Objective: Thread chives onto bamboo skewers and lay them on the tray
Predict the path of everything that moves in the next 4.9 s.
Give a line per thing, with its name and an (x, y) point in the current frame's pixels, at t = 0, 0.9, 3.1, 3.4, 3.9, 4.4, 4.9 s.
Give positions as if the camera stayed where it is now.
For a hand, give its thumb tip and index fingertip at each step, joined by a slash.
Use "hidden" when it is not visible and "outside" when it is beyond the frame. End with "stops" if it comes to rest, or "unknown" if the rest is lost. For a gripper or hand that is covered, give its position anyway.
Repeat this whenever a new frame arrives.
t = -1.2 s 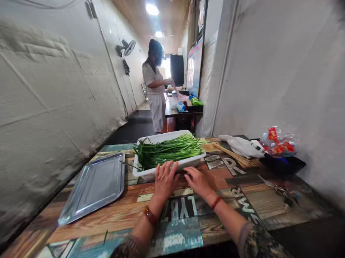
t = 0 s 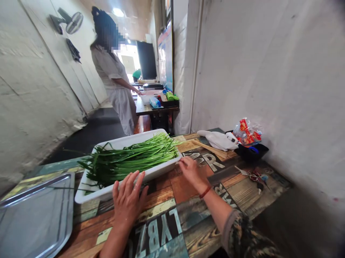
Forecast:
bundle of bamboo skewers: (211, 150) (208, 161) (170, 199) (168, 189) (173, 194) (169, 195) (180, 185)
left hand: (144, 185)/(144, 172) (146, 186)/(143, 173) (172, 192)/(176, 186) (171, 191)/(175, 187) (157, 203)/(159, 191) (168, 211)/(168, 214) (178, 216)/(178, 204)
right hand: (181, 161)/(178, 160) (208, 160)/(204, 156) unknown

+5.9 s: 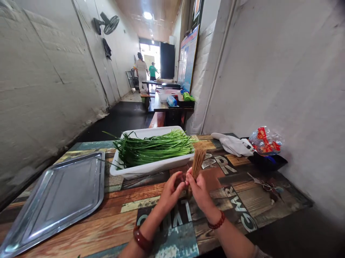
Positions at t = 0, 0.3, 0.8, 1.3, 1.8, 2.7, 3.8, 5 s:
bundle of bamboo skewers: (195, 171) (193, 168) (192, 168) (188, 164) (168, 172) (160, 174) (161, 172) (161, 169)
left hand: (184, 181)/(184, 173) (190, 190)/(191, 181) (189, 188)/(191, 191) (191, 188)/(191, 194) (179, 183)/(183, 173) (165, 172)/(166, 174) (170, 173)/(171, 176) (169, 175)/(171, 168)
right hand: (189, 174)/(187, 173) (187, 171)/(186, 168) (190, 173)/(187, 166) (186, 178)/(181, 170) (176, 189)/(172, 182) (173, 192)/(174, 202) (179, 186)/(172, 186) (175, 186)/(174, 194)

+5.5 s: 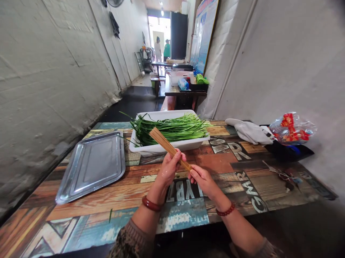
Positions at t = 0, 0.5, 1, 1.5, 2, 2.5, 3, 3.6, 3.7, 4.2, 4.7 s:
left hand: (182, 152)/(181, 154) (188, 155)/(186, 157) (187, 154)/(185, 156) (185, 150)/(183, 153) (170, 146)/(168, 149) (173, 147)/(171, 151) (180, 151)/(177, 152) (182, 153)/(181, 155) (183, 154)/(182, 156) (186, 156)/(184, 157) (180, 150)/(177, 152)
right hand: (190, 170)/(186, 172) (185, 166)/(180, 159) (192, 176)/(192, 177) (188, 167)/(186, 163) (205, 169)/(202, 173) (205, 157)/(197, 156) (209, 153)/(197, 149) (187, 163)/(183, 158) (186, 164)/(183, 163) (191, 171)/(190, 176) (198, 165)/(195, 171)

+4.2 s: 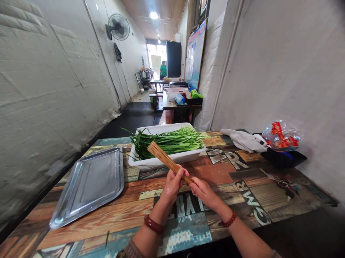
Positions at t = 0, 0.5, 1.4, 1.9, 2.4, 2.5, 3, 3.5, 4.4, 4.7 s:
bundle of bamboo skewers: (171, 165) (165, 163) (182, 164) (200, 157) (232, 169) (228, 167) (235, 165) (243, 169) (249, 171) (249, 171)
left hand: (184, 168)/(183, 170) (178, 163)/(176, 165) (199, 177)/(196, 178) (203, 183)/(201, 175) (192, 173)/(190, 171) (190, 173)/(189, 172) (188, 174)/(188, 172) (185, 172)/(185, 169) (178, 156)/(176, 155) (183, 156)/(182, 155)
right hand: (190, 184)/(190, 189) (197, 178)/(195, 184) (189, 175)/(189, 162) (200, 162)/(198, 164) (231, 172)/(230, 165) (229, 171)/(228, 163) (237, 168)/(233, 164) (234, 168)/(234, 168) (211, 169)/(211, 171) (220, 166)/(221, 167)

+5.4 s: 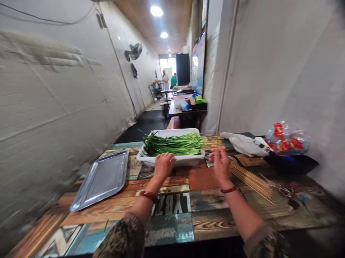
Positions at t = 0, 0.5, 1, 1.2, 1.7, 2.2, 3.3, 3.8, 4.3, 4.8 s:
single bamboo skewer: (213, 153) (206, 165) stops
left hand: (176, 159)/(175, 158) (178, 149)/(179, 147) (181, 151)/(180, 147) (181, 152)/(182, 147) (177, 147)/(177, 145) (178, 152)/(182, 148) (175, 145)/(176, 143) (180, 153)/(182, 150) (180, 153)/(187, 149) (179, 152)/(183, 149)
right hand: (217, 150)/(213, 147) (208, 153)/(203, 155) (207, 152)/(203, 155) (207, 153)/(203, 155) (207, 153)/(204, 155) (207, 154)/(205, 156) stops

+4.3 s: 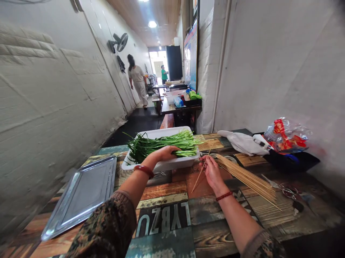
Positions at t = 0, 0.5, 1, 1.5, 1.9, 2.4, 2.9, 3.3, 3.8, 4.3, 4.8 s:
single bamboo skewer: (202, 171) (202, 171) (201, 171) (200, 170) (202, 169) (205, 169) (210, 176) (203, 201) (195, 197) (203, 193) (204, 193)
handful of green chives: (167, 152) (167, 152) (163, 150) (160, 148) (156, 156) (163, 193) (154, 188) (152, 187) (148, 191) stops
left hand: (175, 157)/(182, 152) (174, 156)/(178, 152) (171, 154)/(172, 151) (162, 154)/(166, 148) (181, 164)/(184, 163) (178, 190)/(179, 189) (180, 180)/(180, 168) (181, 190)/(180, 172) (181, 193)/(178, 174) (170, 177)/(174, 174) (181, 186)/(186, 180)
right hand: (206, 157)/(204, 159) (207, 157)/(205, 159) (206, 157)/(204, 160) (207, 157)/(205, 159) (206, 159)/(205, 160) (208, 161)/(206, 162) (211, 162)/(210, 159) (205, 176)/(206, 178) (194, 175)/(195, 175) (199, 175)/(198, 172) (199, 175)/(197, 171)

